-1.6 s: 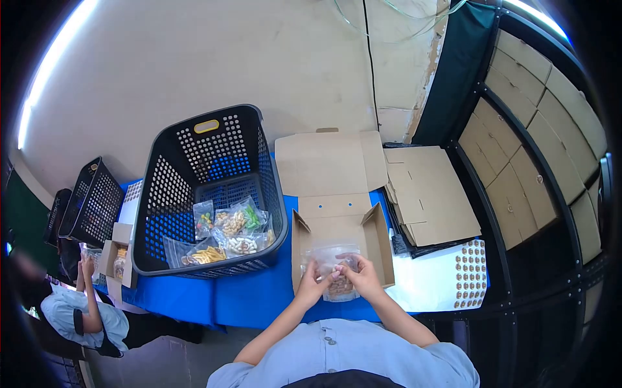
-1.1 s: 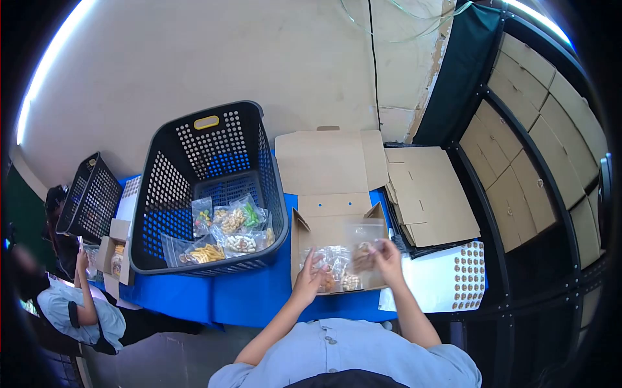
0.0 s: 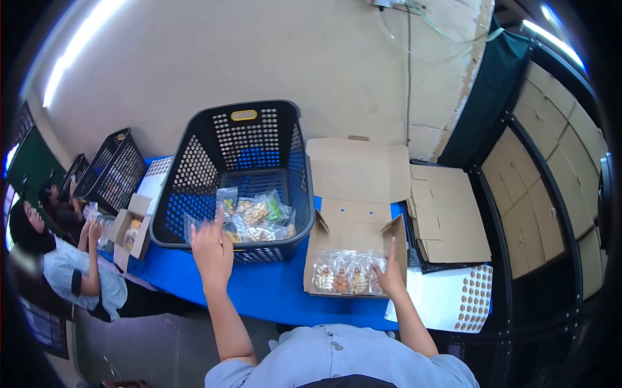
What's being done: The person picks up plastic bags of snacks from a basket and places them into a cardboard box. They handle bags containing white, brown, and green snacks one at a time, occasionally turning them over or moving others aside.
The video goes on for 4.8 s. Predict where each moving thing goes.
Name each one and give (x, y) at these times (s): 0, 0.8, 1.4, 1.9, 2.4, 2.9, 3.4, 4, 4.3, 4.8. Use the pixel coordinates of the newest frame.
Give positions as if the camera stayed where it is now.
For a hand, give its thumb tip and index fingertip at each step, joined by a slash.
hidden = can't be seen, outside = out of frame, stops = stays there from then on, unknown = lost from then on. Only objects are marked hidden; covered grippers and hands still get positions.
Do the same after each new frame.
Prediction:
black plastic basket with yellow handles: (238, 184) (239, 200) (247, 199) (243, 199) (244, 186) (245, 178) stops
clear bag of cream curved snacks: (253, 210) (253, 210) (253, 210) (210, 181) (408, 253) (403, 240) (326, 251) (374, 266) (350, 266) (353, 261)
left hand: (224, 232)/(225, 215) (239, 304)/(215, 262) (242, 308)/(225, 273) (236, 296)/(224, 261) (231, 236)/(226, 215) (252, 257)/(258, 254) (333, 267)/(335, 247) (352, 286)/(351, 253) (343, 265)/(336, 239) (349, 258)/(350, 251)
right hand: (375, 266)/(394, 241) (182, 209)/(180, 198) (244, 215)/(240, 198) (220, 185)/(217, 179) (418, 261)/(423, 254) (400, 273)/(402, 272) (368, 291)/(380, 272) (365, 275)/(384, 255) (350, 272)/(354, 256) (356, 263)/(357, 251)

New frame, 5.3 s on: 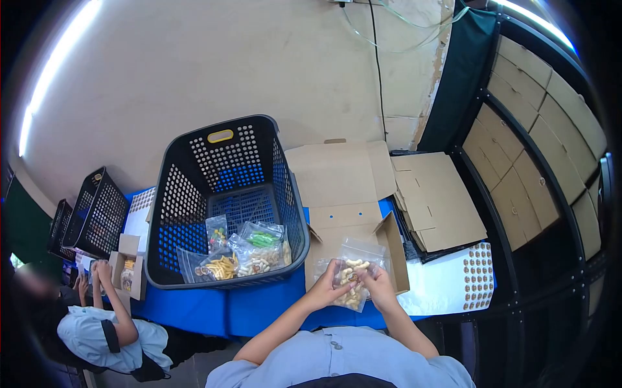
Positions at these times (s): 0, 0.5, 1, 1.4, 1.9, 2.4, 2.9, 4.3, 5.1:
clear bag of cream curved snacks: (354, 276) (354, 288) (356, 281) (347, 274) (370, 268) (357, 286) (384, 288) (403, 255) (396, 268)
left hand: (353, 285)/(348, 263) (356, 286)/(347, 268) (336, 267)/(338, 260) (343, 275)/(346, 264) (337, 275)/(337, 256) (352, 283)/(355, 275) (367, 275)/(367, 264) (383, 280)/(391, 268) (374, 285)/(377, 280)
right hand: (356, 274)/(355, 265) (362, 268)/(359, 266) (363, 274)/(356, 265) (356, 263)/(362, 250) (383, 266)/(374, 257) (371, 275)/(369, 271) (401, 262)/(392, 260) (417, 260)/(412, 258) (401, 275)/(410, 251)

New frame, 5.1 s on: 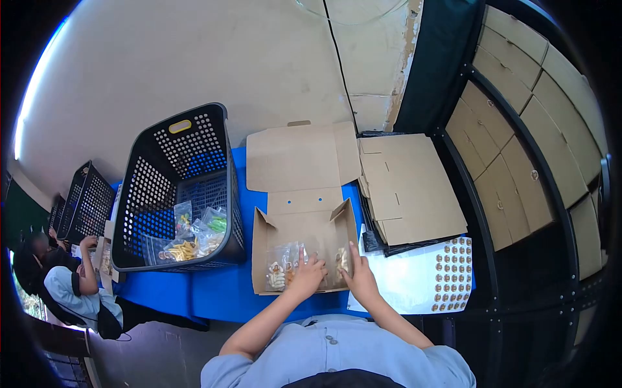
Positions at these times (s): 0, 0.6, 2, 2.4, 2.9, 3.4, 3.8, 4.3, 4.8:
black plastic basket with yellow handles: (181, 191) (181, 191) (183, 216) (184, 214) (189, 210) (190, 206) (187, 208) (186, 208) (188, 200)
clear bag of cream oblong snacks: (208, 242) (208, 242) (208, 242) (208, 242) (208, 242) (208, 242) (208, 242) (174, 230) (164, 206)
left hand: (320, 277)/(324, 273) (316, 280)/(318, 275) (187, 301)/(186, 301) (194, 306)/(192, 286) (194, 310)/(201, 301) (195, 311)/(202, 296) (186, 309)/(193, 293) (179, 301)/(186, 286) (164, 259)/(168, 245)
right hand: (345, 271)/(356, 245) (333, 277)/(330, 269) (254, 241)/(250, 225) (115, 274)/(97, 277) (171, 217)/(161, 203) (172, 228)/(169, 214) (209, 246)/(211, 234) (169, 219)/(162, 209) (164, 199)/(165, 188)

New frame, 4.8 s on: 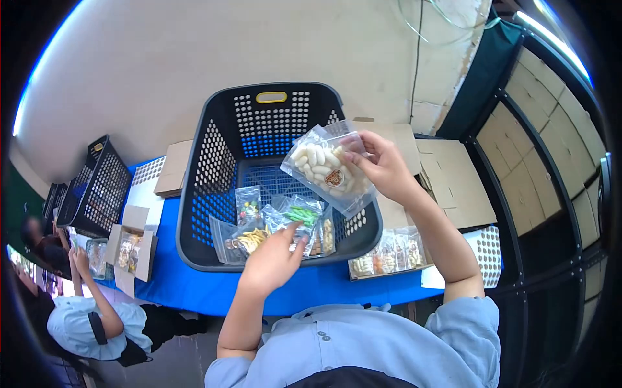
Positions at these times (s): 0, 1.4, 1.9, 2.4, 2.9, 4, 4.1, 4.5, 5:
clear bag of cream oblong snacks: (328, 169) (366, 264) (398, 259) (400, 255) (407, 246) (406, 248) (404, 251) (420, 230) (411, 247)
left hand: (301, 240)/(298, 223) (368, 281)/(359, 255) (387, 282)/(390, 259) (398, 264)/(398, 253) (404, 246)/(402, 240) (410, 245)/(403, 236) (406, 240)/(404, 240) (399, 236)/(395, 223) (410, 242)/(409, 237)
right hand: (345, 159)/(341, 147) (377, 278)/(383, 260) (399, 272)/(412, 253) (407, 262)/(402, 255) (416, 252)/(410, 244) (421, 234)/(417, 234) (415, 239)/(409, 242) (430, 231)/(423, 223) (424, 238)/(420, 228)

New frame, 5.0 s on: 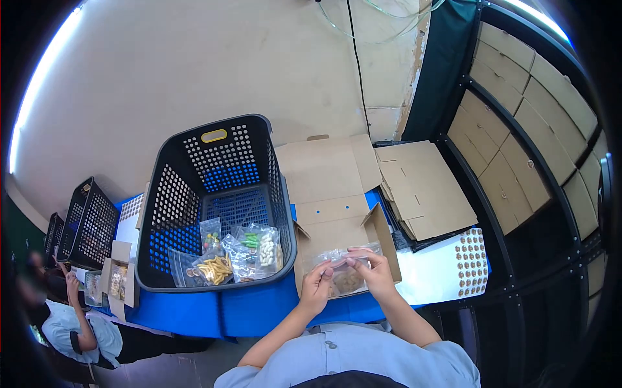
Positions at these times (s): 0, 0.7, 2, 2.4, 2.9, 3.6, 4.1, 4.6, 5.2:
black plastic basket with yellow handles: (216, 206) (216, 206) (215, 222) (213, 231) (210, 234) (206, 218) (216, 209) stops
clear bag of cream oblong snacks: (345, 273) (345, 272) (318, 280) stops
clear bag of white oblong snacks: (268, 248) (268, 248) (268, 248) (268, 248) (267, 261) (254, 220) (366, 258) (338, 266) (336, 271)
left hand: (332, 270)/(337, 263) (334, 268)/(343, 262) (247, 299)/(252, 292) (257, 324)/(262, 325) (257, 331)/(259, 331) (242, 294)/(245, 291) (322, 291)/(329, 282) (338, 275)/(336, 264) (325, 271)/(331, 264)
right hand: (349, 264)/(346, 254) (346, 266)/(347, 260) (334, 229)/(337, 221) (205, 224)/(199, 215) (258, 259)/(254, 247) (281, 239)/(281, 220) (369, 271)/(373, 255) (347, 278)/(347, 261) (342, 273)/(338, 265)

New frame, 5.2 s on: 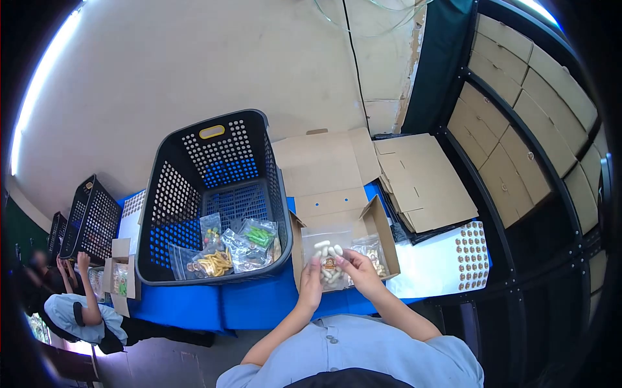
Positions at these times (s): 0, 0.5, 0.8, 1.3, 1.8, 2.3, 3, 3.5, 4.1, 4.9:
black plastic basket with yellow handles: (215, 199) (215, 199) (215, 199) (215, 199) (215, 199) (215, 199) (215, 199) (215, 199) (215, 199) (217, 225)
clear bag of white oblong snacks: (328, 260) (349, 269) (339, 281) (344, 263) (331, 273) (338, 275) (336, 271) (340, 267) (334, 267) (334, 267)
left hand: (318, 260)/(325, 254) (352, 281)/(346, 261) (334, 263)/(332, 262) (355, 278)/(345, 251) (316, 267)/(329, 265) (333, 271)/(341, 262) (314, 256)/(326, 249) (327, 284)/(322, 264) (218, 251)/(221, 231) (242, 268)/(244, 259)
right hand: (335, 262)/(331, 254) (359, 248)/(356, 247) (346, 261)/(340, 262) (346, 272)/(345, 252) (347, 258)/(338, 258) (335, 263)/(343, 247) (346, 273)/(339, 260) (343, 267)/(348, 258) (330, 227)/(342, 200) (290, 297)/(292, 296)

